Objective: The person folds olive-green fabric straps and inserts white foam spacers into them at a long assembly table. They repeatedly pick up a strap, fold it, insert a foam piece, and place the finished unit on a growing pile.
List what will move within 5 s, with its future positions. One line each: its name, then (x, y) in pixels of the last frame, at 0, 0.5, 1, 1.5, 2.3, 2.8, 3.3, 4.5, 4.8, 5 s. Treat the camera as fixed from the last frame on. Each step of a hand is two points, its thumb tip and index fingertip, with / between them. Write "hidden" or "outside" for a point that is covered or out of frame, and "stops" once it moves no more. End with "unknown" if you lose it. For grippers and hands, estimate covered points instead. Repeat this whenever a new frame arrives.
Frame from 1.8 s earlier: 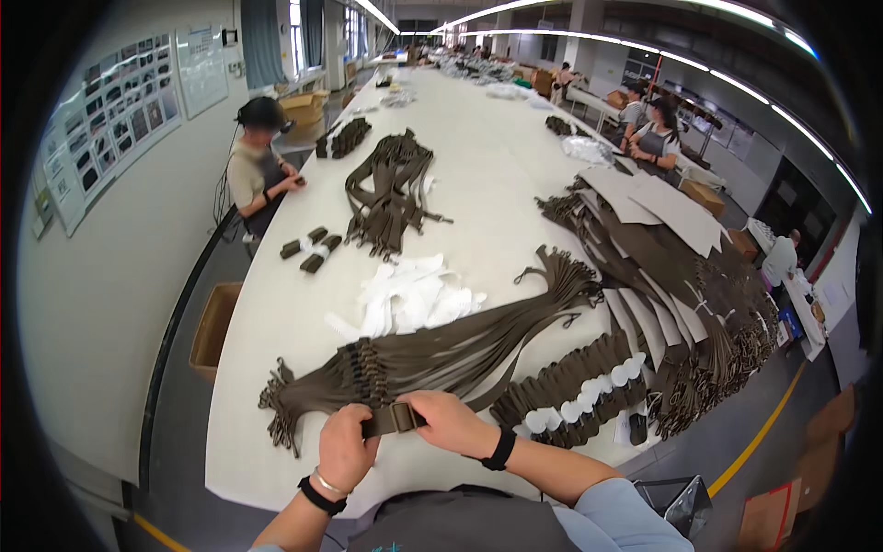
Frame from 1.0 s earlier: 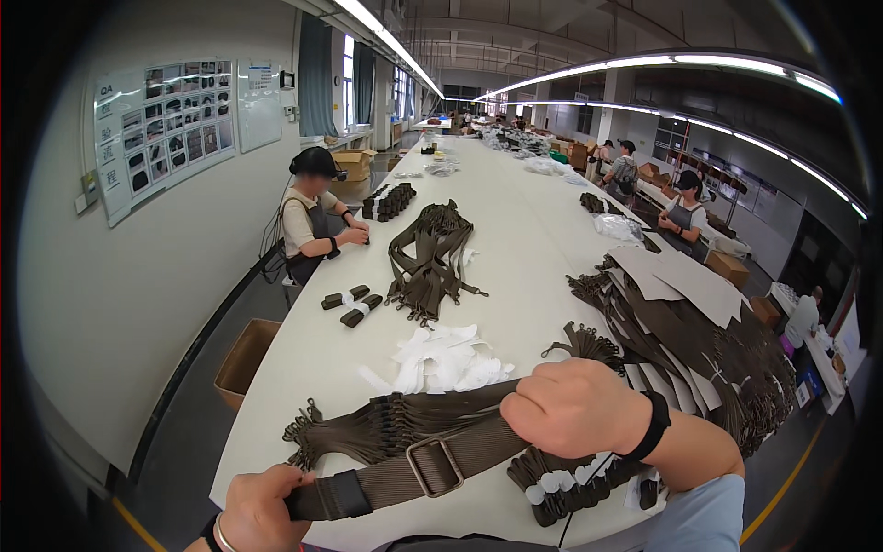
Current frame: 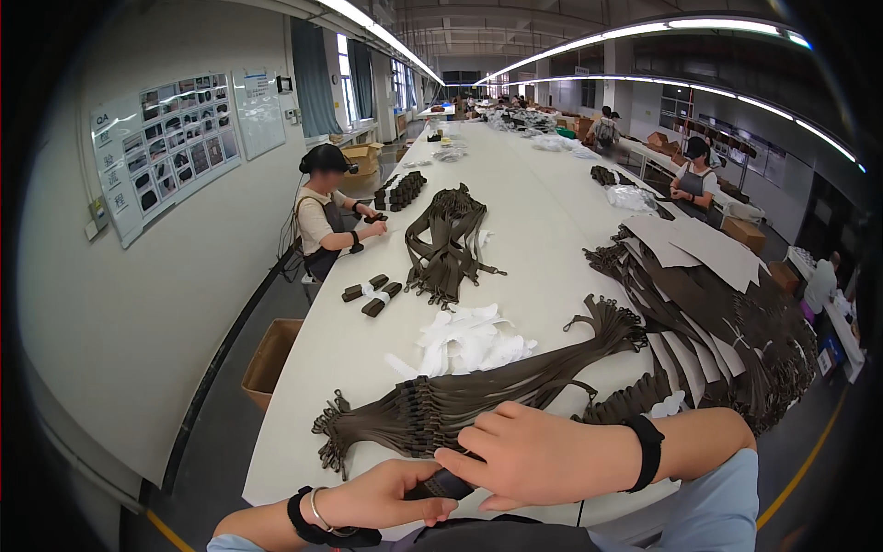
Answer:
olive-green fabric strap: (447, 483) (465, 469) (480, 467) (475, 428) (454, 408) (462, 372) (446, 388) (427, 396) stops
left hand: (450, 504)/(454, 503) (432, 485)/(445, 492) (450, 480)/(465, 496) (448, 438)/(465, 455) (436, 410)/(459, 392) (474, 377)/(482, 369) (427, 365)/(447, 363) (384, 371)/(408, 370) (388, 371)/(410, 373) (393, 371)/(412, 358)
right hand: (486, 501)/(454, 452) (486, 491)/(461, 447) (497, 490)/(468, 446) (498, 442)/(488, 397) (459, 422)/(445, 404) (454, 413)/(451, 410) (445, 439)/(447, 430) (440, 444)/(453, 455) stops

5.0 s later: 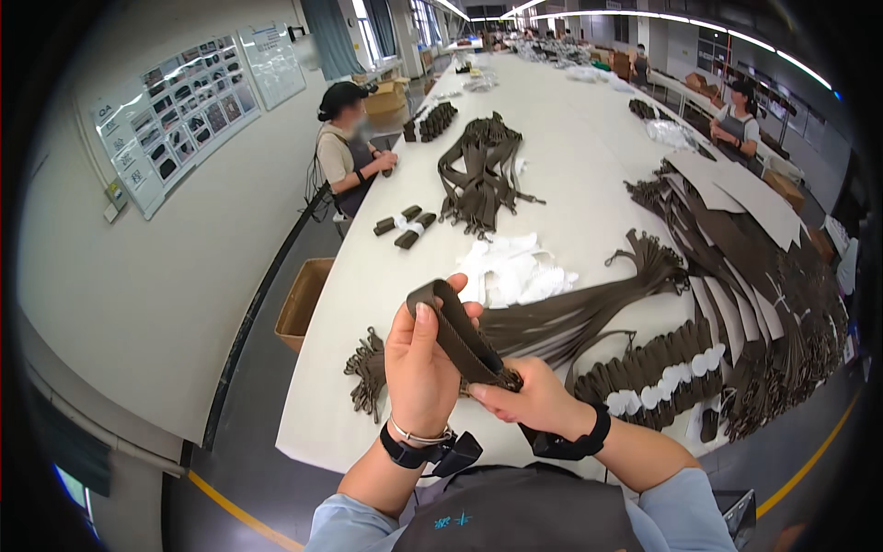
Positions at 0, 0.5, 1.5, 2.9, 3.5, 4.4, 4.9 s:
olive-green fabric strap: (461, 338) (504, 306) (468, 375) (501, 409) (473, 387) (489, 417) (505, 406)
left hand: (420, 308)/(442, 292) (433, 299)/(447, 271) (476, 320)/(521, 359) (482, 428)/(469, 443) (484, 385)/(477, 399) (521, 355)/(552, 379) (495, 408)/(517, 401)
right hand: (472, 390)/(484, 402) (500, 352)/(501, 365) (527, 356)/(517, 320) (569, 366)/(555, 354) (533, 402)/(523, 395) (531, 377)/(508, 352) (553, 371)/(553, 354)

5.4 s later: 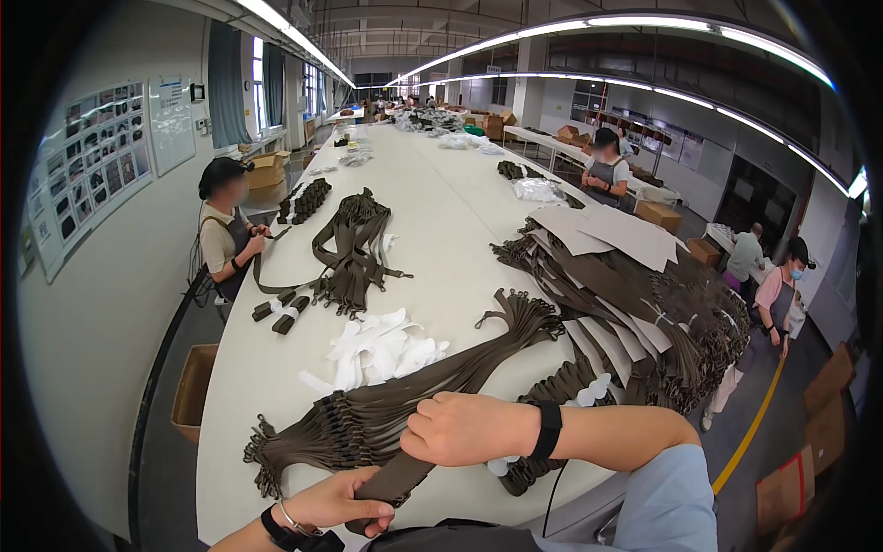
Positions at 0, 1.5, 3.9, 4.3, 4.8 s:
olive-green fabric strap: (397, 477) (427, 391) (414, 487) (395, 504) (388, 508)
left hand: (389, 506)/(392, 503) (416, 443)/(420, 446) (398, 534)/(395, 527) (389, 525)/(392, 523) (384, 529)/(385, 525)
right hand: (429, 443)/(434, 437) (412, 401)/(391, 409) (411, 494)/(428, 491) (401, 513)/(416, 499) (407, 527)/(417, 507)

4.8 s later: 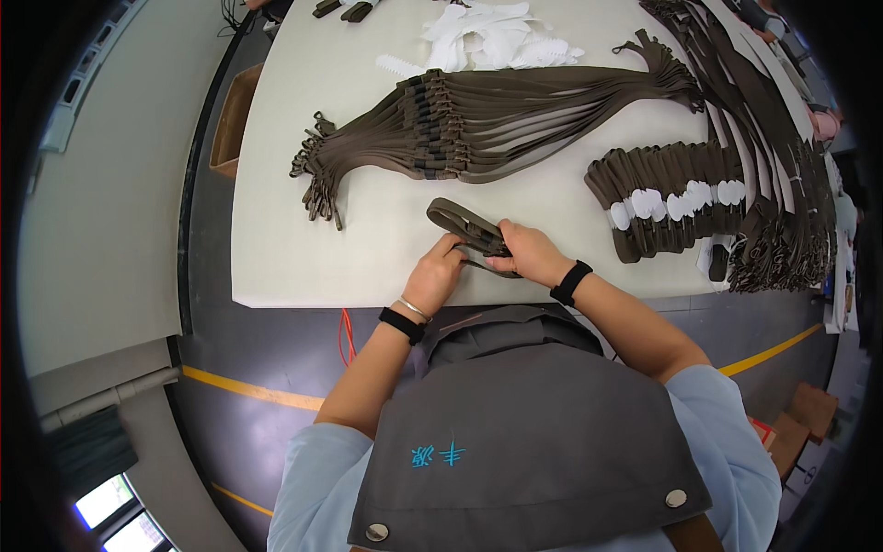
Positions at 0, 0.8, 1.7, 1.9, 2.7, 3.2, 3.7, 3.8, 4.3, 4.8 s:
olive-green fabric strap: (472, 235) (465, 238) (466, 249) (467, 250) (461, 247) stops
left hand: (461, 264)/(465, 258) (459, 262)/(453, 256) (453, 256)/(448, 250) (452, 259)/(447, 251) (450, 255)/(440, 257) (431, 254)/(423, 261) (448, 262)/(437, 219) (448, 264)/(441, 223) (445, 257)/(438, 238) (434, 257)/(432, 239)
right hand: (488, 265)/(506, 239) (492, 263)/(495, 241) (489, 273)/(491, 246) (495, 271)/(494, 248) (495, 264)/(488, 235) (494, 264)/(489, 237) (494, 262)/(490, 240) (493, 259)/(489, 238) stops

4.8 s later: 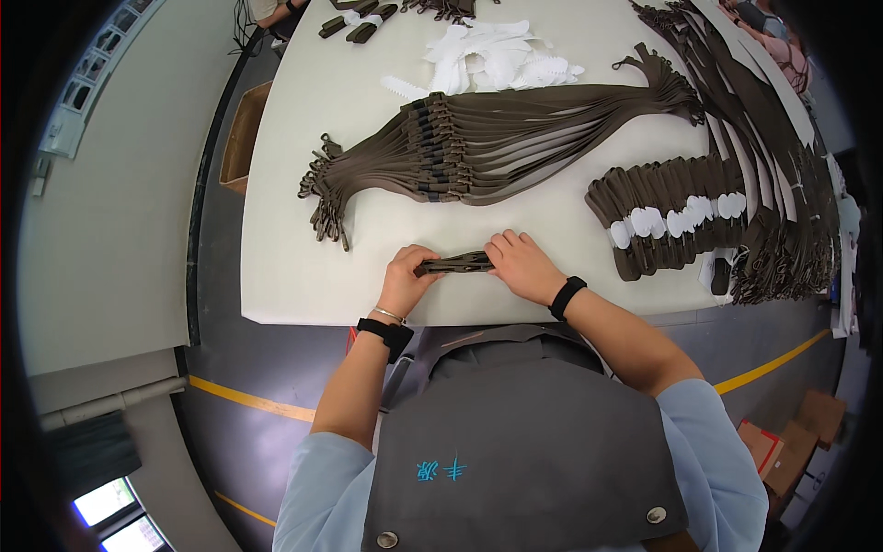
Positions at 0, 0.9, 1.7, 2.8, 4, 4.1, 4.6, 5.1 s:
olive-green fabric strap: (458, 262) (465, 257) (474, 256) (458, 255) (488, 256) (487, 255) (476, 256) (473, 248)
left hand: (438, 274)/(436, 257) (454, 276)/(444, 238) (466, 269)/(465, 267) (445, 270)/(430, 259) (470, 268)/(472, 249) (471, 267)/(473, 249) (462, 268)/(465, 252) (459, 256)/(459, 246)
right hand: (493, 271)/(491, 251) (490, 272)/(490, 245) (488, 271)/(492, 247) (491, 270)/(494, 247) (506, 279)/(494, 226) (500, 273)/(490, 228) (494, 264)/(488, 247) (489, 260)/(483, 240)

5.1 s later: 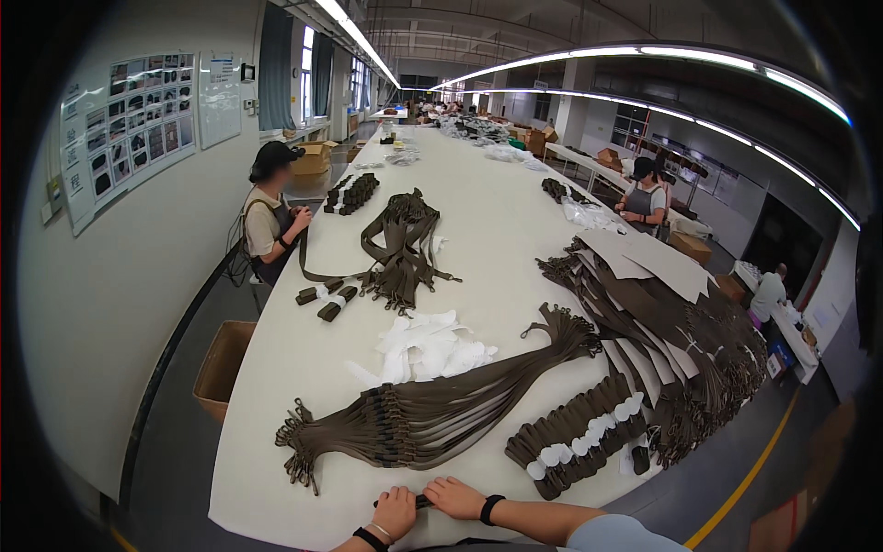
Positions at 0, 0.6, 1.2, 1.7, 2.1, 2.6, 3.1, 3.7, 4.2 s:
olive-green fabric strap: (421, 501) (425, 499) (429, 504) (421, 507) (426, 500) (426, 498) (424, 491) (466, 457) (455, 459)
white foam strip: hidden hidden hidden hidden (448, 317) (457, 327) (474, 408) (448, 453) (468, 478)
left hand: (410, 507)/(409, 500) (422, 509)/(420, 499) (414, 513)/(418, 501) (419, 521)/(417, 507) (415, 515)/(416, 504) (414, 511)/(416, 497) (416, 504)/(412, 492) (449, 481)/(433, 459) (444, 484)/(426, 474)
right hand: (435, 509)/(429, 495) (437, 509)/(432, 494) (466, 358)/(462, 355) (462, 336)/(460, 334) (456, 325)/(469, 320) (465, 336)/(460, 340) (472, 407)/(465, 401) (459, 467)/(452, 470) (477, 474)/(464, 472)

